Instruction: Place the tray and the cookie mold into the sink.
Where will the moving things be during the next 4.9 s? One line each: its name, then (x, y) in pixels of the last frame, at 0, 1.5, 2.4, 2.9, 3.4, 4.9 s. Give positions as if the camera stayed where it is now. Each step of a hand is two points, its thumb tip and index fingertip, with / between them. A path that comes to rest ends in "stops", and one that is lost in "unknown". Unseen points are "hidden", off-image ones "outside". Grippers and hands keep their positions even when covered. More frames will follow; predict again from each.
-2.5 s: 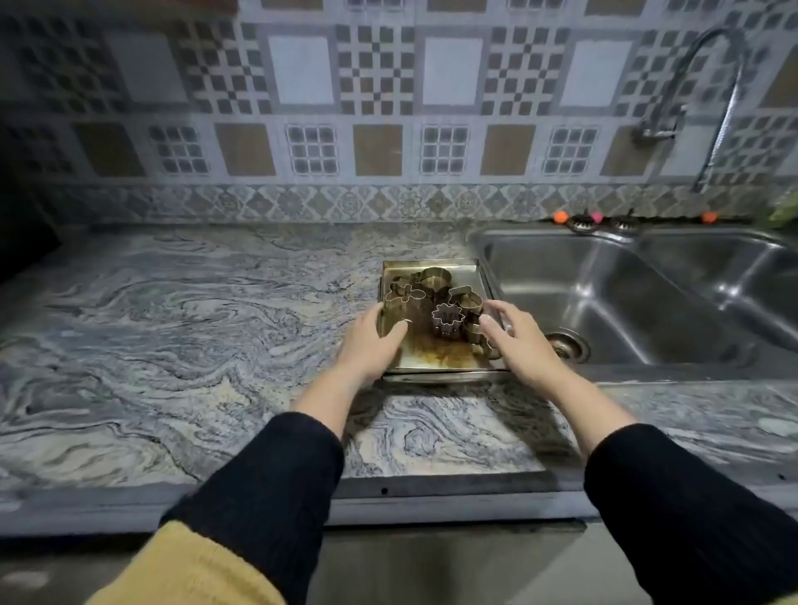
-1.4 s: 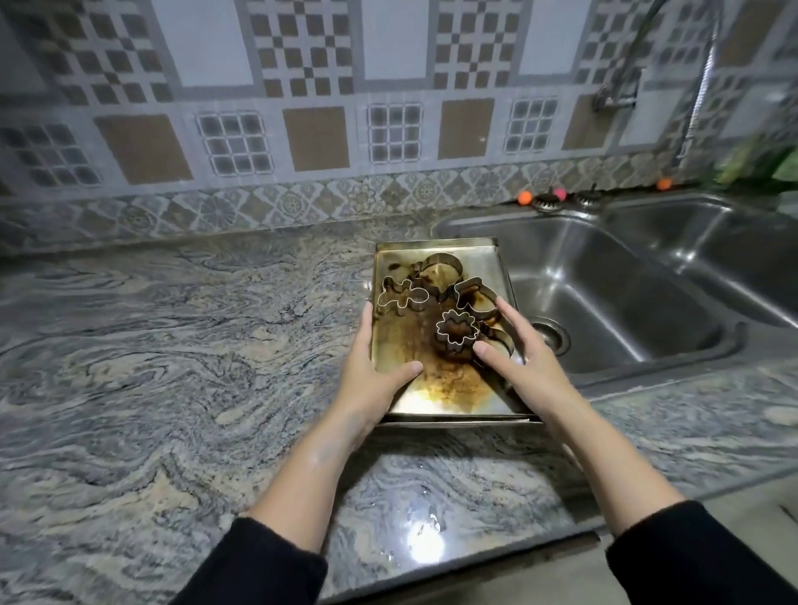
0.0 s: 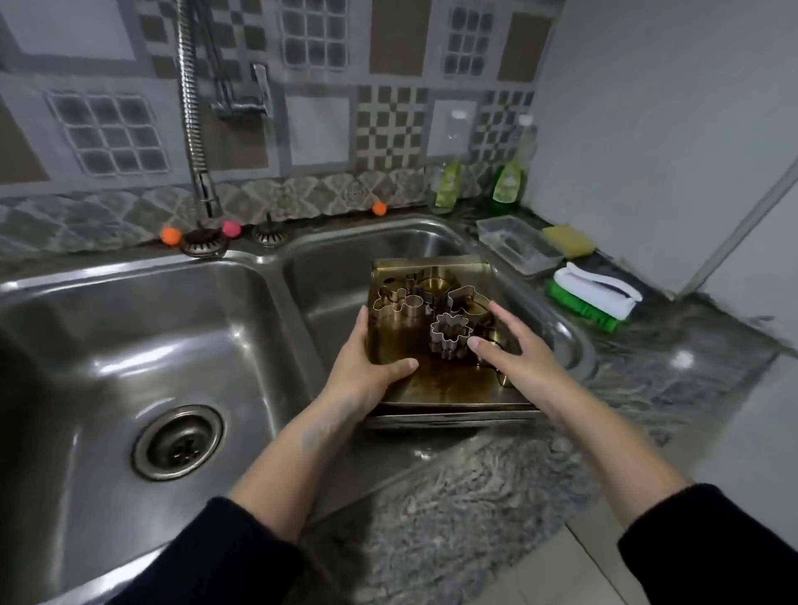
stained metal baking tray: (439, 334) (413, 363) (418, 364) (418, 364) (418, 364) (417, 341)
bunch of metal cookie cutters: (439, 314) (410, 339) (418, 340) (427, 301) (432, 284) (436, 287)
left hand: (416, 360)/(384, 299) (398, 372)/(348, 346) (405, 357)/(397, 346) (413, 314)/(407, 304) (413, 288)/(419, 280) (398, 318)/(365, 288)
right hand: (469, 333)/(488, 294) (430, 356)/(424, 324) (433, 367)/(424, 348) (435, 322)/(432, 302) (439, 311)/(438, 299) (431, 320)/(435, 312)

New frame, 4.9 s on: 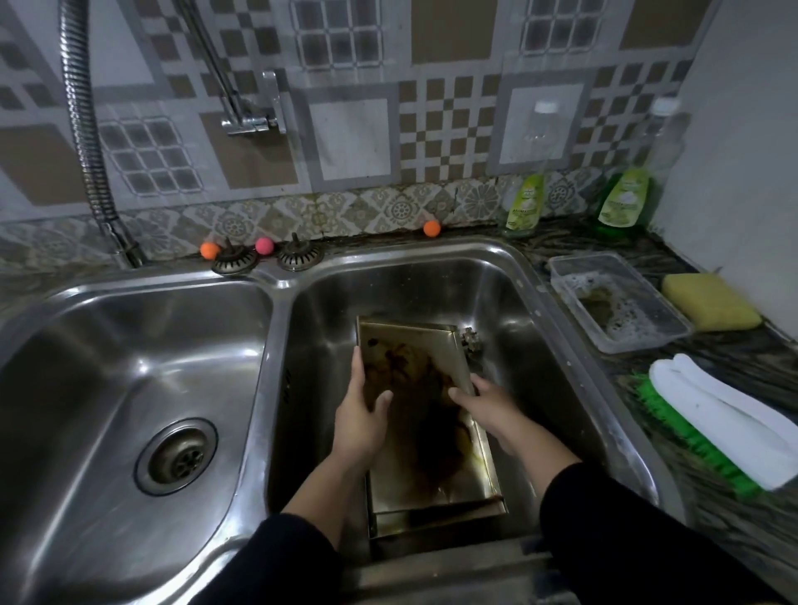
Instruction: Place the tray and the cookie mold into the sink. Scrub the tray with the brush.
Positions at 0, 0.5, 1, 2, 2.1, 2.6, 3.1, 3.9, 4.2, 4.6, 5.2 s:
stained metal baking tray: (418, 415) (455, 354) (477, 343) (439, 335) (444, 337) (410, 330) (397, 334) (383, 339) (383, 344) (349, 335) (385, 346)
white scrub brush with green bristles: (717, 422) (717, 422) (669, 390) (505, 242) (461, 242) (456, 284) (424, 310) (359, 303) (358, 311) (370, 372) (405, 216)
left hand: (389, 386)/(358, 340) (391, 321)/(375, 282) (407, 312)/(390, 274) (369, 314)/(343, 277) (371, 307)/(345, 268) (349, 300)/(324, 254) (348, 302)/(325, 257) (323, 309)/(301, 268) (325, 316)/(302, 273) (292, 317)/(265, 274) (396, 334)/(357, 273)
right hand: (451, 387)/(468, 371) (593, 334)/(598, 295) (674, 399)/(684, 335) (501, 239)/(512, 187) (451, 241)/(459, 184) (444, 283)/(457, 230) (410, 315)/(419, 256) (345, 316)/(340, 252) (341, 330)/(338, 265) (347, 390)/(340, 324) (347, 242)/(368, 183)

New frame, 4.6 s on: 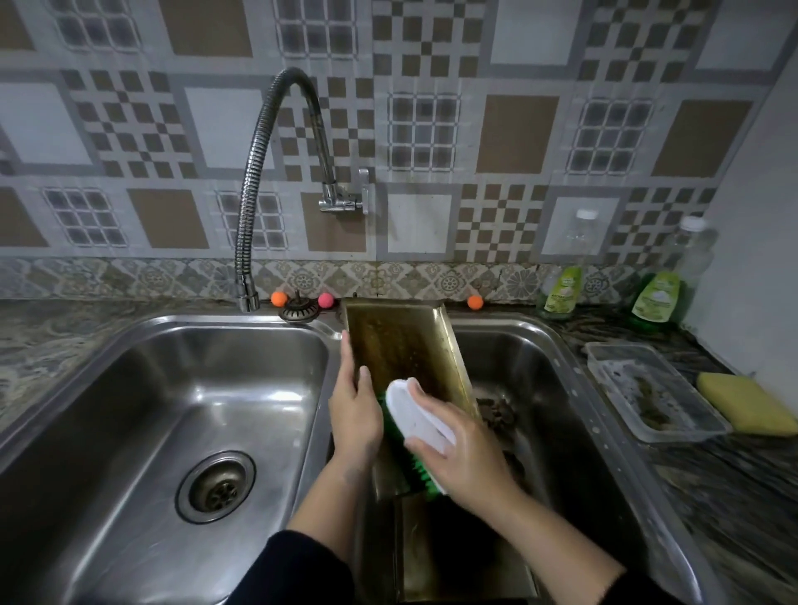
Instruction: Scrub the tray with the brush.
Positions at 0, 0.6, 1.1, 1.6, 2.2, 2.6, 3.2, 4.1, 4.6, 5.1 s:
stained metal baking tray: (409, 389) (448, 401) (470, 402) (455, 365) (457, 352) (471, 361) (439, 352) (495, 356) (362, 399) (215, 474)
white scrub brush with green bristles: (418, 427) (466, 293) (527, 267) (514, 356) (474, 412) (447, 313) (431, 387) (575, 236) (468, 280) (355, 363)
left hand: (360, 366)/(343, 327) (456, 393)/(431, 336) (428, 392)/(389, 358) (417, 358)/(382, 326) (412, 339)/(385, 303) (415, 347)/(400, 314) (387, 347)/(373, 314) (471, 358)/(450, 305) (315, 376)/(283, 335) (187, 463)/(162, 424)
right hand: (404, 439)/(408, 378) (421, 309)/(442, 264) (522, 295)/(536, 258) (503, 373)/(516, 309) (460, 435)/(465, 365) (442, 328)/(446, 270) (418, 406)/(424, 341) (534, 255)/(554, 213) (435, 287)/(471, 242) (339, 373)/(359, 317)

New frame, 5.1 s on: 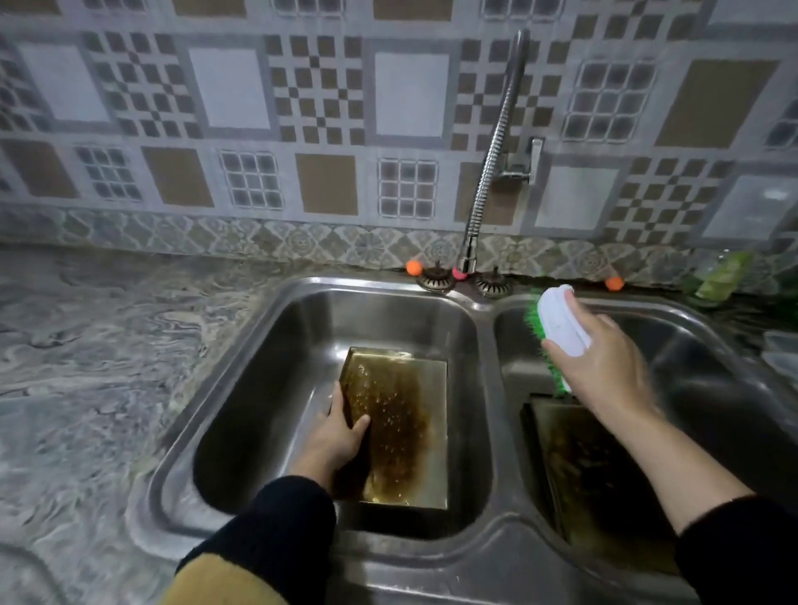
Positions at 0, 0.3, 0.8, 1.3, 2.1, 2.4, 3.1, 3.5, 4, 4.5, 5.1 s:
stained metal baking tray: (393, 424) (392, 445) stops
stained metal baking tray: (605, 480) (605, 480) (605, 480) (605, 480) (607, 480) (619, 475) (627, 387) (642, 355) (641, 350) (630, 353) (643, 362)
white scrub brush with green bristles: (560, 331) (564, 351) (559, 378) (659, 394) outside outside (659, 399) (668, 294) (640, 292) (609, 289) (627, 285)
left hand: (365, 412)/(336, 375) (372, 439)/(348, 402) (374, 427)/(366, 395) (560, 409)/(567, 406) (565, 487)/(560, 454) (577, 466)/(565, 421) (576, 372)/(565, 328) (586, 342)/(572, 303) (589, 342)/(581, 298) (580, 342)/(569, 299) (593, 351)/(584, 302)
right hand: (543, 340)/(565, 286) (551, 364)/(569, 310) (543, 385)/(559, 333) (645, 408)/(650, 347) outside outside (651, 414)/(659, 358) (659, 298)/(682, 252) (633, 296)/(656, 249) (601, 292)/(619, 244) (611, 286)/(640, 238)

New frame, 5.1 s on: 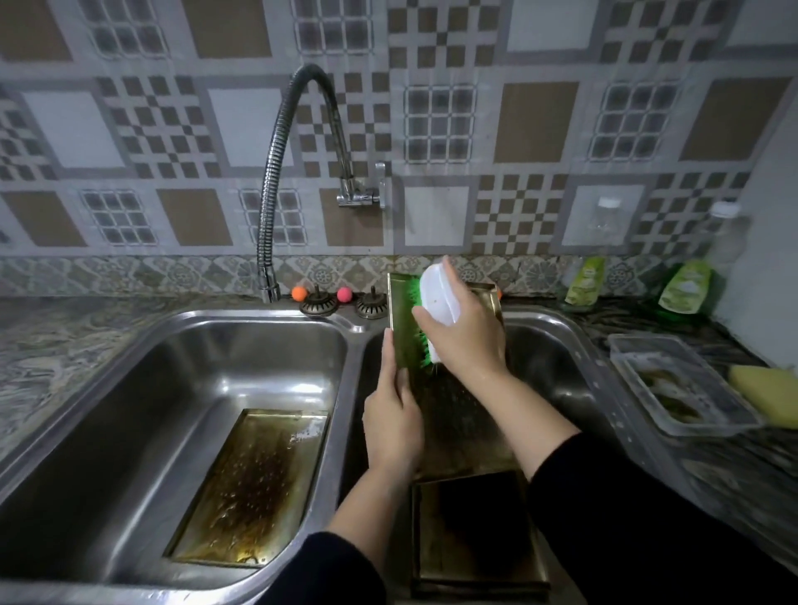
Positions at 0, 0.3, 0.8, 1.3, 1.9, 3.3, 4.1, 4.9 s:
stained metal baking tray: (449, 378) (451, 387) (486, 369) (477, 367) (493, 334) (486, 328) (256, 417) (260, 482)
white scrub brush with green bristles: (435, 303) (482, 283) (541, 239) (571, 284) (517, 283) (556, 224) (371, 298) (367, 348)
left hand: (404, 370)/(390, 323) (440, 394)/(433, 343) (432, 369)/(406, 342) (435, 360)/(407, 330) (445, 328)/(422, 295) (471, 341)/(444, 296) (239, 404)/(199, 377) (246, 470)/(234, 453)
right hand: (418, 305)/(446, 256) (427, 294)/(459, 251) (517, 261)/(535, 227) (548, 292)/(585, 242) (506, 291)/(528, 236) (515, 243)/(546, 199) (358, 308)/(370, 253) (359, 360)/(359, 303)

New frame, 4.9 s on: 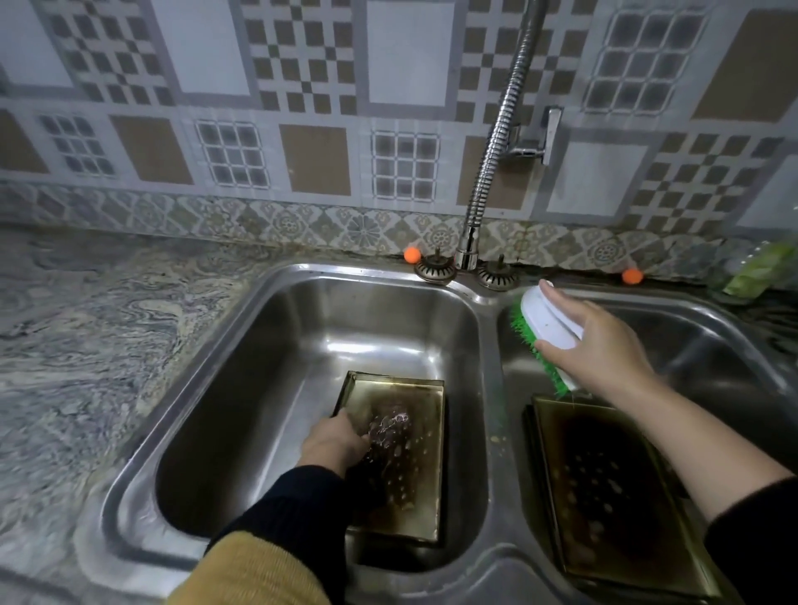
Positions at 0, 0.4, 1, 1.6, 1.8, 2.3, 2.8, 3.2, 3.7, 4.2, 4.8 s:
stained metal baking tray: (611, 489) (611, 489) (612, 492) (612, 493) (612, 484) (636, 459) (634, 372) (622, 363) (630, 366) (631, 353) (630, 382)
white scrub brush with green bristles: (549, 329) (592, 366) outside outside outside outside (704, 361) (690, 405) (673, 401) (659, 395) (636, 382)
left hand: (371, 436)/(351, 417) (468, 372)/(463, 350) (582, 480)/(582, 478) (579, 481)/(573, 461) (578, 463)/(564, 428) (595, 410)/(595, 384) (582, 346)/(571, 298) (572, 338)/(564, 289) (583, 342)/(570, 297) (575, 327)/(561, 282) (580, 351)/(571, 300)
right hand: (536, 341)/(541, 276) (581, 379)/(573, 314) outside outside outside outside (687, 364)/(723, 309) (667, 413)/(699, 355) (651, 417)/(680, 352) (637, 418)/(650, 349) (622, 390)/(631, 324)

